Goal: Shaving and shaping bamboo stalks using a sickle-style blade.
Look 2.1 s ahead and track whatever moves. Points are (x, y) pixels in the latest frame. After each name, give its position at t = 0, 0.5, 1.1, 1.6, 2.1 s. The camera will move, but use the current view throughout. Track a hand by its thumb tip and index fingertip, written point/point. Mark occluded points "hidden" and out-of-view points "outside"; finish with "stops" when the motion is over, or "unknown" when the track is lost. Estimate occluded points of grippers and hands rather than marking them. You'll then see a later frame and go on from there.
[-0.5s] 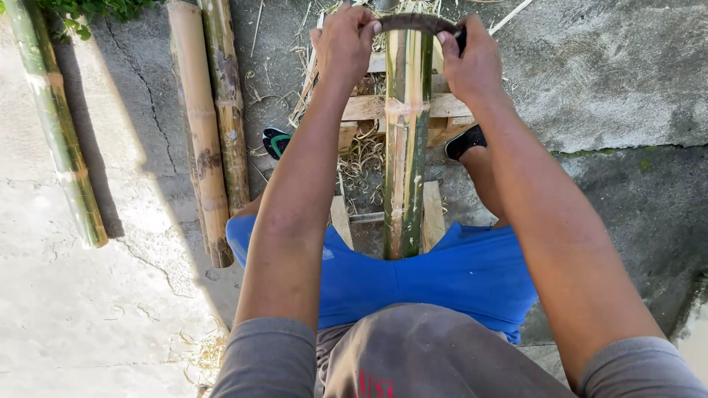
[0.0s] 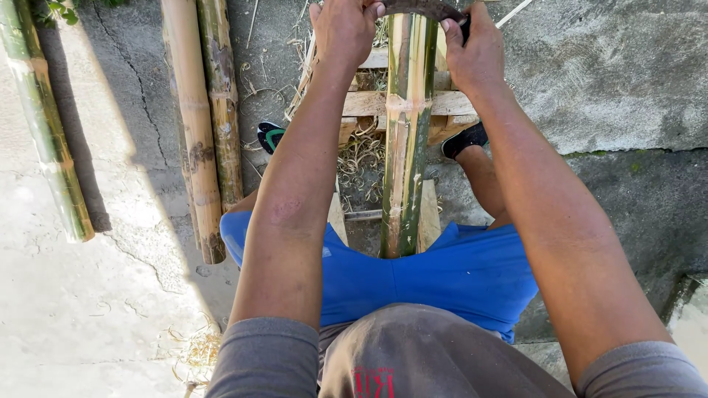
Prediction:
curved dark sickle blade: (420, 6) (418, 97) (414, 195) (416, 5) (422, 4)
left hand: (378, 5)/(376, 14) (384, 100)/(380, 105) (377, 199)/(375, 204) (376, 5)/(373, 10) outside/(367, 9)
right hand: (445, 21)/(460, 22) (441, 113)/(456, 115) (437, 205)/(447, 203) (444, 18)/(463, 15) (442, 13)/(460, 3)

